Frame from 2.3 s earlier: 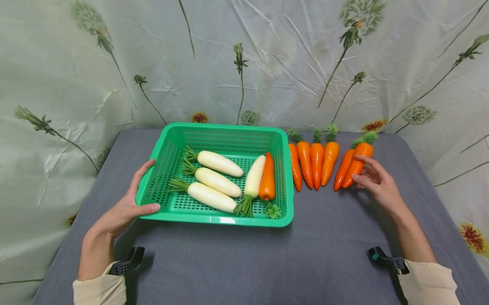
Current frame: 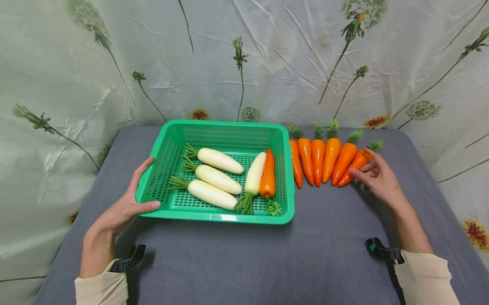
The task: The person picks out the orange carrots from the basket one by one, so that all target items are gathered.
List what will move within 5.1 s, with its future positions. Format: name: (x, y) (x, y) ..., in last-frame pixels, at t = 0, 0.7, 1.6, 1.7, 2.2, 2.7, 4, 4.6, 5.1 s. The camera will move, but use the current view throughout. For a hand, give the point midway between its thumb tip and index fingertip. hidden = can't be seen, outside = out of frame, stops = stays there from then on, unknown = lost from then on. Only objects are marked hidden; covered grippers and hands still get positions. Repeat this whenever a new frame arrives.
right hand: (358, 160) (334, 156) (300, 159) (295, 160) (276, 170) (268, 173) (269, 184) stops

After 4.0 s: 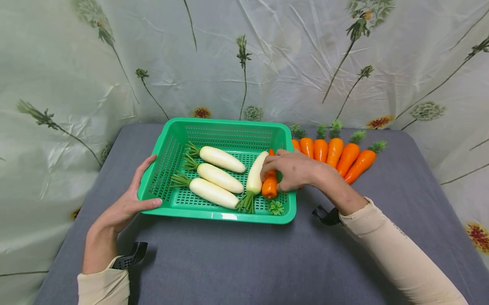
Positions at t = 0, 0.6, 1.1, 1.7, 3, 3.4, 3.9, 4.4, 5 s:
orange carrot with green top: (270, 176) (271, 178) (272, 180) (272, 175) (297, 139) (310, 138) (325, 140) (341, 147) (355, 155)
right hand: (271, 184) (271, 185) (271, 186) (268, 182) (297, 129) (317, 124) (334, 126) (349, 132) (363, 143)

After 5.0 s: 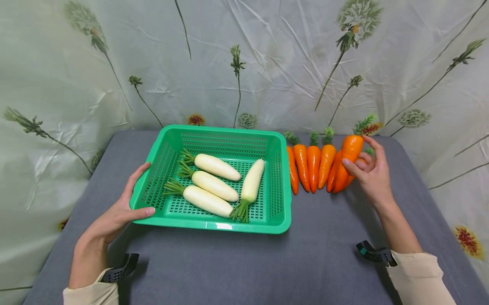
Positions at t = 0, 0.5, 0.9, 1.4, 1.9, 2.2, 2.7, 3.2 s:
orange carrot with green top: (347, 161) (363, 168) (370, 172) (368, 178) (367, 180) (366, 180) (364, 178) (365, 182)
right hand: (354, 149) (369, 158) (376, 161) (374, 168) (372, 169) (373, 170) (374, 169) (374, 161)

